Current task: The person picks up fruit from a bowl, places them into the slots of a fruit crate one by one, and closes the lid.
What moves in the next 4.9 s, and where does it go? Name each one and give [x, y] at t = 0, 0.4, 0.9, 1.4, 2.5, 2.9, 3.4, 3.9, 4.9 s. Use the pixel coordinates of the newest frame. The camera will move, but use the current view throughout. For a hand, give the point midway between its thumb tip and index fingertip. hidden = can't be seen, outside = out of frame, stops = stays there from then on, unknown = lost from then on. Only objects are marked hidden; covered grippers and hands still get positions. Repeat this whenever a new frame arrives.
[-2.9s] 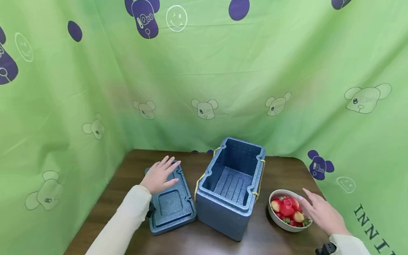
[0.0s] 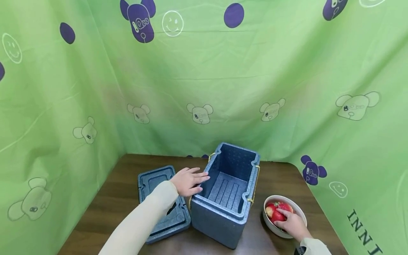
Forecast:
small round red fruit: [279, 216] [280, 216] [281, 212] [282, 199] [274, 168] [267, 159] [255, 155] [244, 153] [235, 152]
right hand: [287, 216] [288, 216] [290, 212] [291, 198] [281, 167] [275, 160] [262, 155] [253, 154] [244, 152]

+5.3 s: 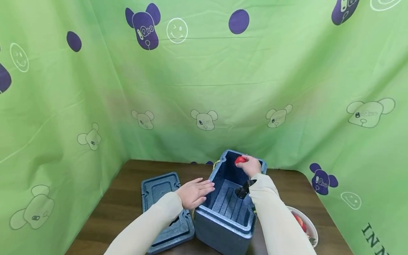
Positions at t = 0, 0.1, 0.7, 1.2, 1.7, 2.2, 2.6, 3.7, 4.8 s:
small round red fruit: [240, 161] [239, 162] [239, 166] [237, 166] [239, 213] stops
right hand: [250, 161] [250, 161] [244, 166] [245, 166] [248, 165] [275, 164] [303, 177] [300, 211] [291, 221]

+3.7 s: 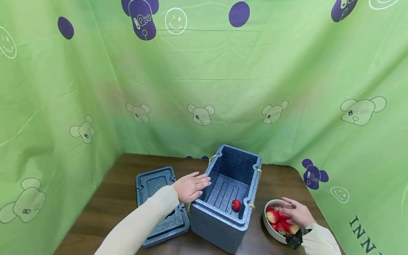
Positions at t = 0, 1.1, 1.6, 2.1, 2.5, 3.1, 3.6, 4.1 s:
red and yellow strawberry: [272, 216] [272, 215] [271, 213] [272, 213] [276, 205] [273, 181] [269, 169] [259, 159]
right hand: [293, 204] [284, 214] [279, 214] [279, 213] [283, 204] [280, 183] [276, 170] [267, 160]

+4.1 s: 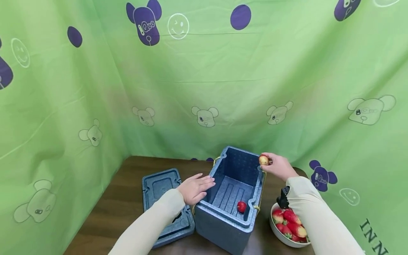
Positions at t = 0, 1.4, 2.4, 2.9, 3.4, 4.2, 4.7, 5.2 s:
red and yellow strawberry: [264, 161] [247, 153] [238, 156] [235, 157] [232, 163] [232, 165] [227, 189] [227, 189]
right hand: [272, 162] [256, 154] [246, 157] [244, 160] [242, 164] [243, 165] [249, 156] [291, 179]

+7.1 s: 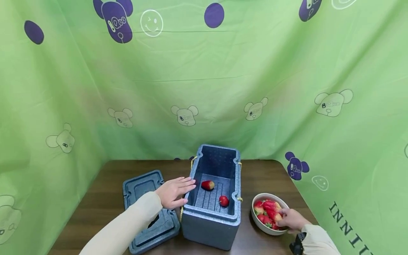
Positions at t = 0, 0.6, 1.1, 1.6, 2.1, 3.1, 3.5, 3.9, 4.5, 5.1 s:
long red and yellow strawberry: [275, 215] [272, 215] [274, 208] [275, 203] [270, 189] [254, 162] [244, 154] [236, 154] [223, 149] [216, 146]
right hand: [289, 220] [281, 216] [283, 209] [284, 203] [280, 191] [263, 164] [255, 156] [246, 154] [234, 150] [227, 147]

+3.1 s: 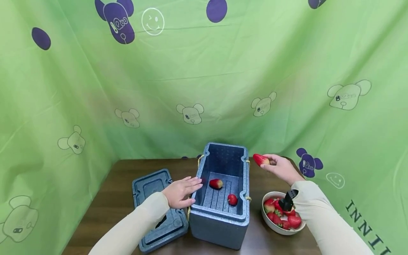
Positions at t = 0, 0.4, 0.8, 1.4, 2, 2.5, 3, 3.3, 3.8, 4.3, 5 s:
long red and yellow strawberry: [261, 160] [252, 152] [243, 152] [229, 148] [222, 144] [218, 148] [220, 155] [220, 155] [212, 178] stops
right hand: [272, 161] [263, 154] [254, 152] [241, 148] [234, 145] [232, 150] [233, 158] [232, 158] [227, 156] [250, 152] [290, 175]

